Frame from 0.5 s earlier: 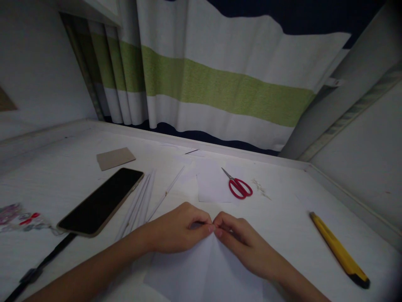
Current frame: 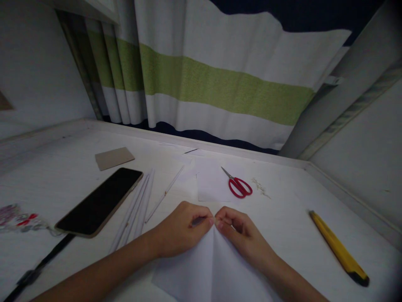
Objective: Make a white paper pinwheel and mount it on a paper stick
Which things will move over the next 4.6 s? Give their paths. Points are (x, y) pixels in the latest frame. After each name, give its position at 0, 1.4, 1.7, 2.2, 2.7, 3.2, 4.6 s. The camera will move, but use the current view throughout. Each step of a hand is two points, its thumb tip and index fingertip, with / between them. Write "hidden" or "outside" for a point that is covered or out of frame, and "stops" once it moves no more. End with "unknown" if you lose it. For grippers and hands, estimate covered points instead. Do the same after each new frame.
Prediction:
white paper square: (192, 270) (200, 254) (192, 242) (189, 242) hidden hidden hidden
white paper square: (234, 272) (228, 254) (226, 247) (228, 249) hidden hidden hidden
left hand: (213, 220)/(212, 236) (202, 233)/(204, 212) (201, 246)/(204, 217) (203, 246)/(203, 217) unknown
right hand: (216, 222)/(217, 230) (220, 222)/(214, 204) (212, 248)/(207, 217) (211, 247)/(207, 216) unknown

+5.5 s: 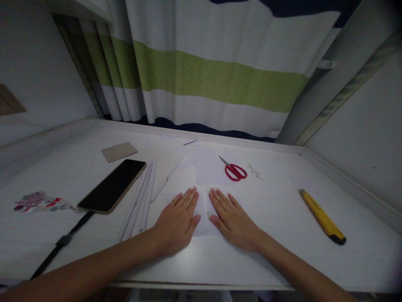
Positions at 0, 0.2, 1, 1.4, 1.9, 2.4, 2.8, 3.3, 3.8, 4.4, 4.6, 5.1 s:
white paper square: hidden hidden (193, 212) (199, 194) (208, 187) (211, 184) (209, 176) (205, 179) (214, 196) stops
white paper square: hidden (230, 215) (214, 164) (202, 162) stops

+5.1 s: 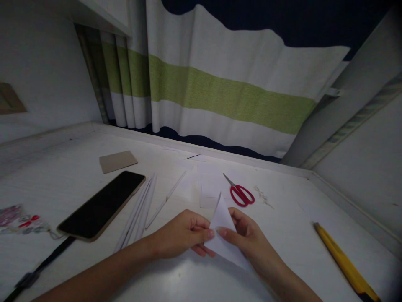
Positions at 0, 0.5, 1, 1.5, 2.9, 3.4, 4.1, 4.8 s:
white paper square: (224, 234) (223, 245) (224, 257) (226, 263) (214, 232) (211, 218) (209, 211) (210, 213)
left hand: (219, 235)/(219, 247) (217, 243)/(217, 256) (219, 256)/(217, 272) (219, 264)/(213, 281) (211, 225)/(204, 235) (208, 216)/(201, 225) (202, 207)/(197, 215) (202, 212)/(199, 221)
right hand: (220, 230)/(219, 221) (223, 219)/(221, 227) (225, 215)/(224, 229) (231, 212)/(230, 231) (216, 225)/(212, 259) (216, 226)/(213, 262) (217, 226)/(223, 261) (221, 224)/(222, 252)

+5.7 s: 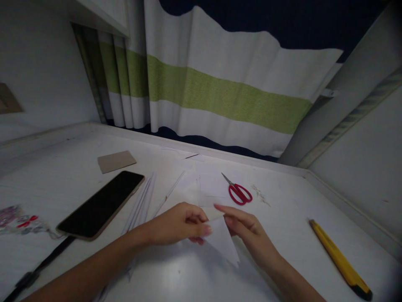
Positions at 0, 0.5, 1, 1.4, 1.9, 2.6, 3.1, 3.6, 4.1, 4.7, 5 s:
white paper square: (221, 237) (206, 224) (207, 217) (206, 215) (204, 215) (203, 223) (202, 226) (204, 217) (204, 218) (211, 238) (216, 223)
left hand: (213, 229)/(211, 233) (209, 215)/(208, 217) (207, 206)/(204, 208) (206, 205)/(202, 205) (206, 206)/(202, 208) (208, 210)/(204, 214) (205, 205)/(197, 220) (201, 204)/(197, 215) (199, 206)/(196, 212) (209, 225)/(205, 234) (207, 218)/(198, 239)
right hand: (226, 222)/(216, 211) (218, 225)/(216, 222) (219, 224)/(218, 215) (220, 220)/(217, 221) (222, 217)/(218, 223) (220, 218)/(217, 226) (219, 221)/(216, 228) (220, 218)/(216, 224) (219, 219)/(216, 226) (214, 229)/(208, 239) (221, 217)/(217, 234)

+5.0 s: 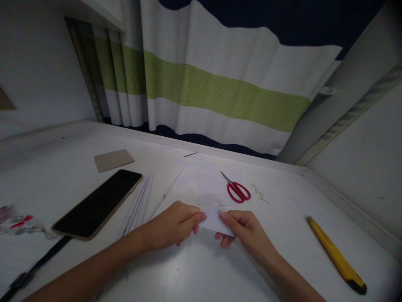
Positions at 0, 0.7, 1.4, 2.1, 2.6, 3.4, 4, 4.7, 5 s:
white paper square: (214, 221) (218, 235) (203, 217) (195, 212) (189, 210) (187, 212) stops
red-handled scissors: (234, 188) (234, 188) (233, 187) (236, 183) (220, 220) (220, 233) stops
left hand: (205, 216)/(197, 237) (208, 217)/(193, 237) (206, 209)/(211, 222) (205, 210)/(203, 214) (200, 200)/(199, 212) (198, 203)/(197, 215) stops
right hand: (219, 215)/(215, 232) (222, 218)/(229, 238) (236, 193)/(235, 185) (239, 193)/(238, 186) (212, 233)/(210, 218) (218, 240)/(206, 246) (218, 240)/(212, 252) stops

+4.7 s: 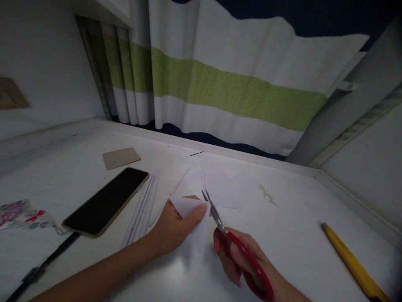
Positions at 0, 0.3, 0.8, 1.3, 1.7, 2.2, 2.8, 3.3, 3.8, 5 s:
white paper square: (194, 216) (194, 216) (194, 215) (194, 215) (194, 216) (194, 216) (200, 209) (195, 217) (196, 216) (230, 228)
red-handled scissors: (231, 240) (231, 240) (231, 240) (232, 241) (232, 241) (232, 237) (224, 213) (223, 223) stops
left hand: (207, 207)/(205, 218) (206, 206)/(205, 218) (205, 208)/(205, 219) (206, 206)/(206, 218) (206, 206)/(206, 218) (205, 206)/(208, 216) (209, 208)/(214, 189) (212, 205)/(213, 210) (200, 193)/(209, 211) (221, 238)/(232, 235)
right hand: (229, 246)/(222, 259) (228, 246)/(220, 258) (228, 245)/(222, 258) (228, 246)/(223, 259) (229, 245)/(224, 260) (227, 241)/(227, 257) (226, 219)/(223, 217) (224, 222)/(222, 215) (219, 243)/(221, 214) (240, 208)/(234, 205)

